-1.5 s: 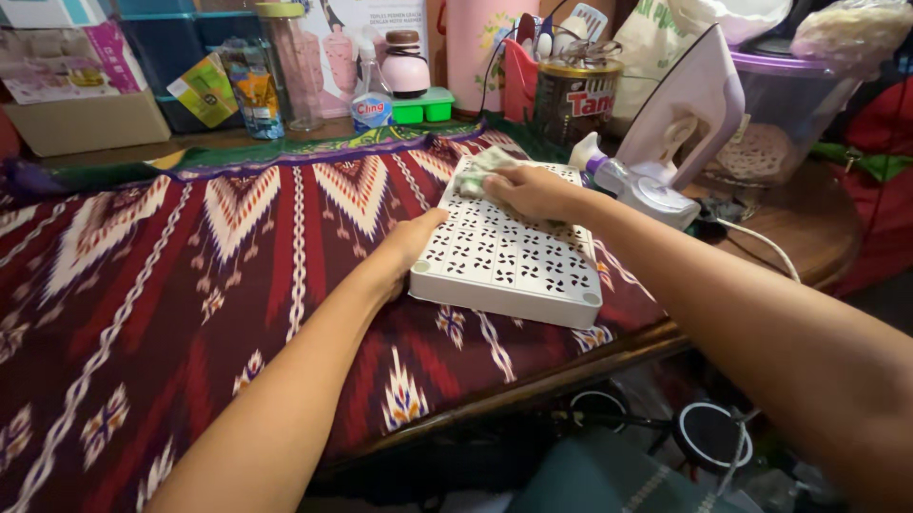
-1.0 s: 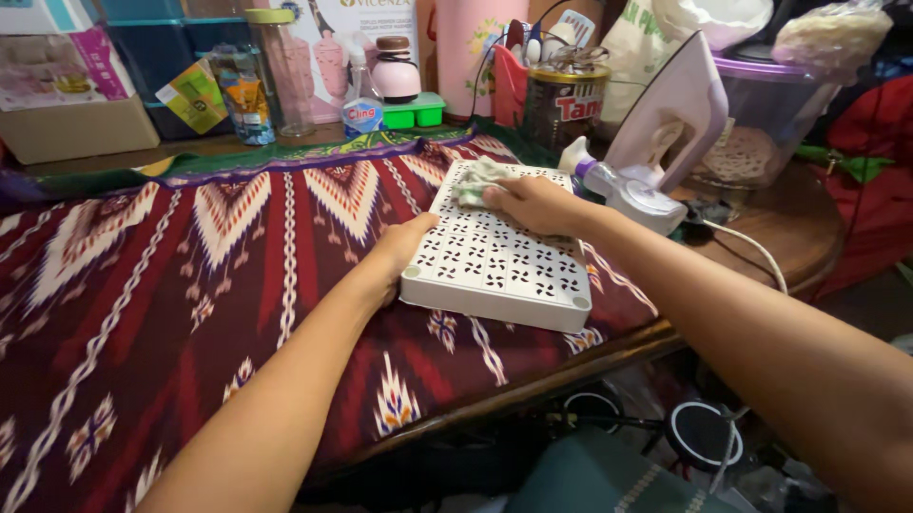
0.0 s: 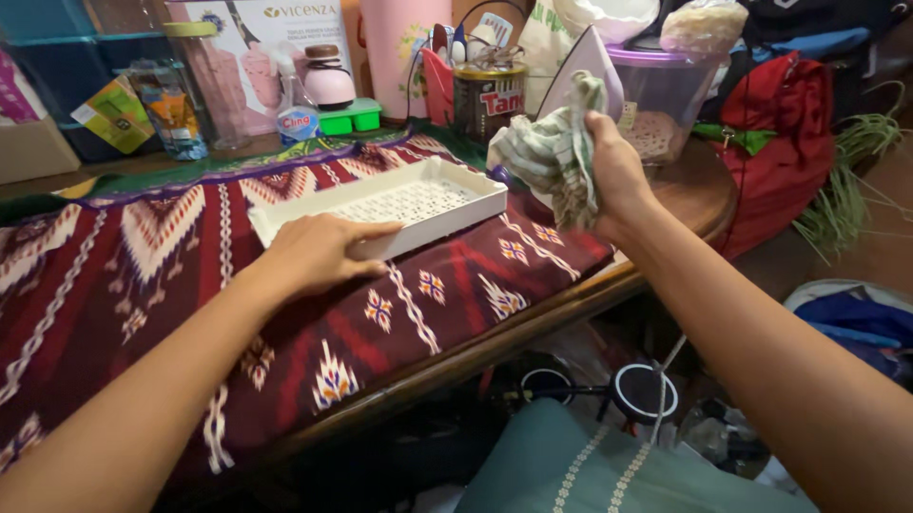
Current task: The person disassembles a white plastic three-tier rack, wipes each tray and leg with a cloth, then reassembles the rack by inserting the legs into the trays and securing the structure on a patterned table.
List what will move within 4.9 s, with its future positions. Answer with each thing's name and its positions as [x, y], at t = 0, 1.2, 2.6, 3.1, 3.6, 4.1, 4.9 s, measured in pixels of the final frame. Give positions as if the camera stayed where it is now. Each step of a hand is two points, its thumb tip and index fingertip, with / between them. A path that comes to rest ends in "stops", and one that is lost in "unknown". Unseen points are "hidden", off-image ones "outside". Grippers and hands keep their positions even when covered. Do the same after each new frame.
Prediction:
green and white striped cloth: [553, 154] [564, 237] stops
left hand: [383, 273]/[398, 228] [559, 159]/[560, 138] outside outside outside outside outside
right hand: [588, 118]/[542, 133] [624, 205]/[611, 195] outside outside outside outside outside

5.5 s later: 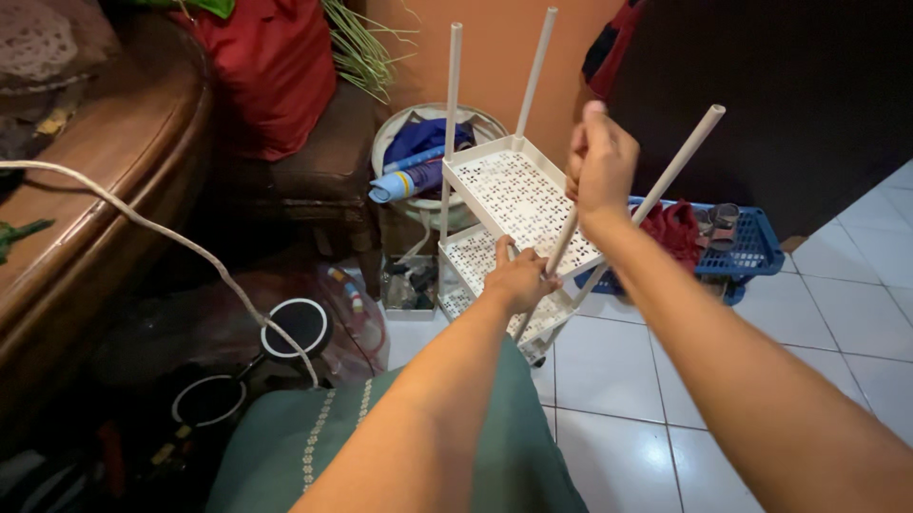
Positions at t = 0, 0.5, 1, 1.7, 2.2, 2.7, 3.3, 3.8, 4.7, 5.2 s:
white plastic tiered rack: [514, 239] [509, 234] [514, 228] [521, 236] outside stops
white plastic pole: [579, 208] [581, 207] [575, 200] [616, 92] [461, 136] outside outside outside outside outside
left hand: [561, 286]/[549, 271] [555, 286]/[552, 263] [555, 281]/[543, 266] [547, 285]/[540, 275] [430, 186]/[450, 225] outside outside outside outside outside
right hand: [594, 108]/[582, 152] [564, 167]/[582, 172] [569, 140]/[581, 177] outside [467, 92]/[463, 69] outside outside outside outside unknown

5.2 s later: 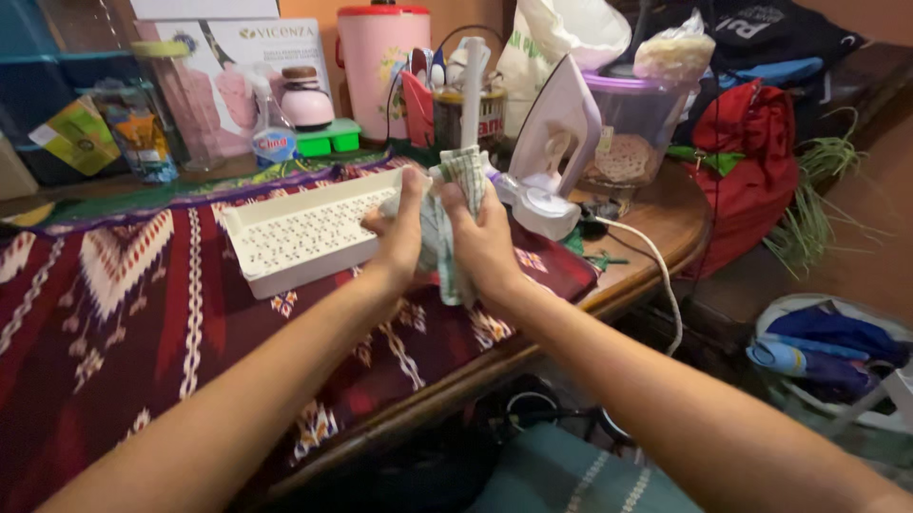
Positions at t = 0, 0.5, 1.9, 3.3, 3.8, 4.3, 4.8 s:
green and white striped cloth: [448, 221] [456, 216] [498, 247] hidden hidden hidden hidden
white plastic tiered rack: [893, 399] [893, 399] [893, 399] outside outside outside outside
white plastic pole: [469, 135] [423, 121] [402, 191] hidden hidden hidden hidden
left hand: [405, 181]/[409, 203] [413, 109]/[429, 116] [397, 208]/[401, 194] outside outside outside outside/[853, 477]
right hand: [448, 187]/[444, 178] [457, 206]/[481, 197] [507, 229]/[501, 235] outside outside outside outside

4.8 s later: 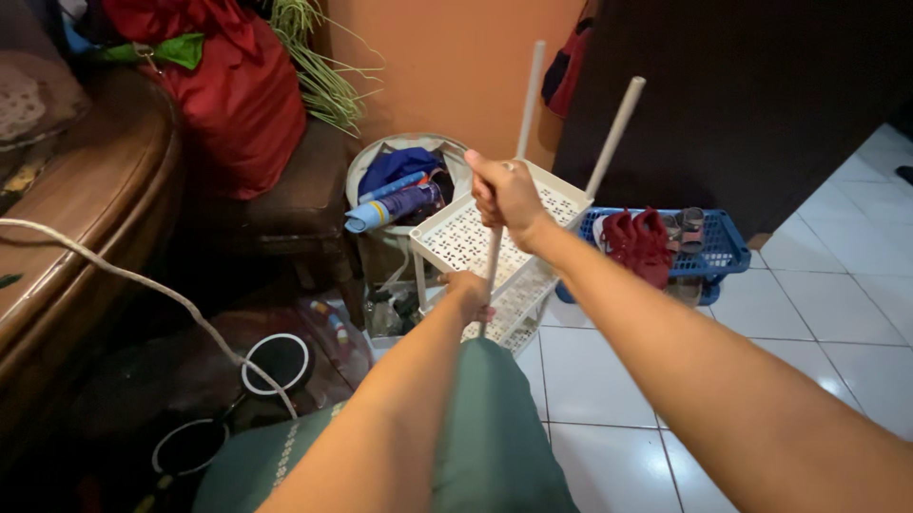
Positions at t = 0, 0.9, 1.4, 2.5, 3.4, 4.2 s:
white plastic pole: [496, 228] [488, 223] [492, 226] [492, 216] [493, 215] [495, 205]
left hand: [471, 286]/[437, 280] [470, 275]/[433, 280] [475, 276]/[409, 239] [499, 274]/[481, 270] [491, 285]/[493, 259] [493, 275]/[493, 262]
right hand: [476, 148]/[493, 193] [470, 153]/[482, 169] [476, 191]/[479, 183] [488, 179]/[481, 168] [480, 186]/[495, 170] [492, 180]/[498, 153]

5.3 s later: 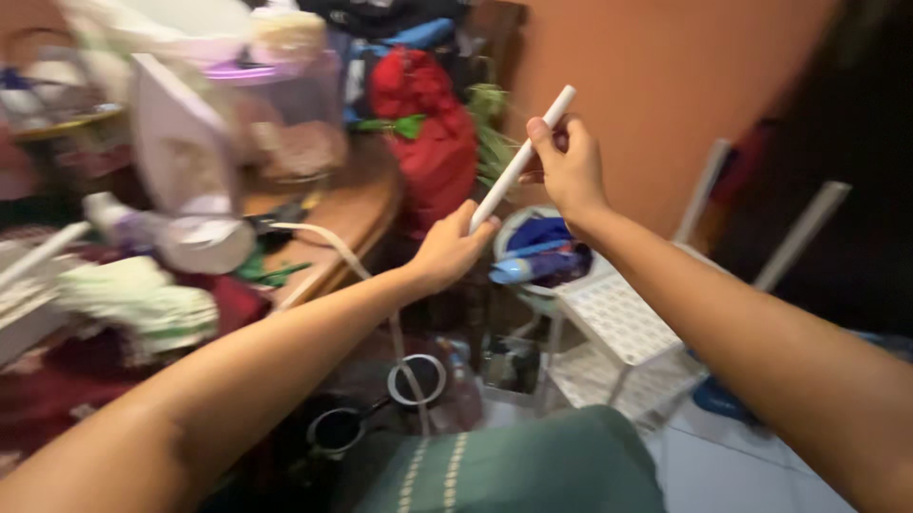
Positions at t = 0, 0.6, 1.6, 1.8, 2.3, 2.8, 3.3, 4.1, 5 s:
green and white striped cloth: [140, 302] [140, 302] [115, 157] [136, 153] [104, 169] [45, 273] [94, 328] [166, 259] [153, 278]
white plastic pole: [519, 162] outside outside outside outside outside outside outside outside
left hand: [495, 222]/[478, 229] outside/[32, 239] outside/[29, 338] outside/[36, 330] [4, 301]/[55, 332] outside outside outside [278, 253]/[264, 211]
right hand: [535, 124]/[537, 135] [100, 267]/[85, 250] [33, 121]/[34, 140] [57, 122]/[91, 131] [23, 151]/[18, 172] outside outside [81, 277]/[122, 242] [369, 194]/[367, 181]

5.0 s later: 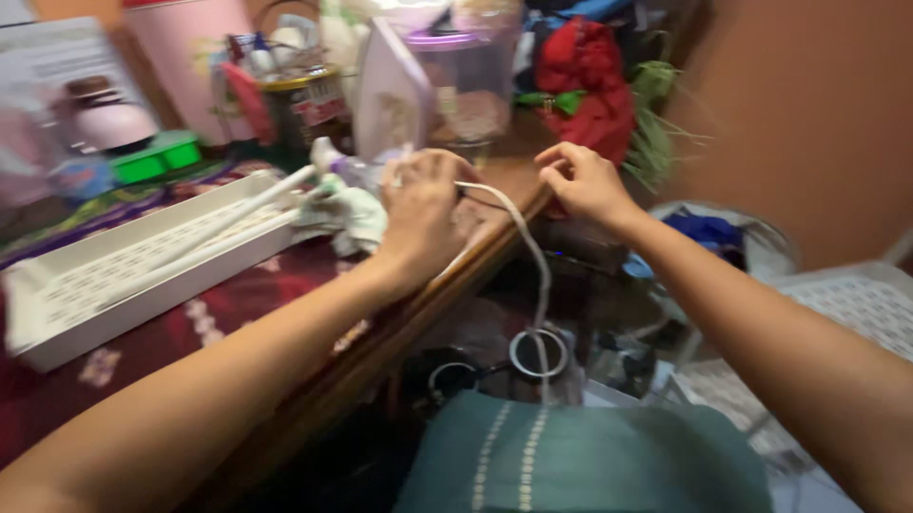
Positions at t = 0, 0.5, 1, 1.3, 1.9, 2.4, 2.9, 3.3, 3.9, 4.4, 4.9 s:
white plastic tiered rack: [820, 342] [864, 380] outside outside [905, 433] [906, 425] [893, 408] [888, 395] [876, 393] [876, 394] [895, 395]
left hand: [472, 213]/[469, 174] [807, 397]/[805, 358] [808, 471]/[817, 388] [822, 451]/[846, 384] outside outside outside/[889, 437] outside/[900, 416] outside/[886, 423] outside outside
right hand: [546, 173]/[544, 160] [879, 371]/[838, 350] [882, 422]/[912, 428] [863, 395]/[875, 404] outside outside outside outside outside outside outside

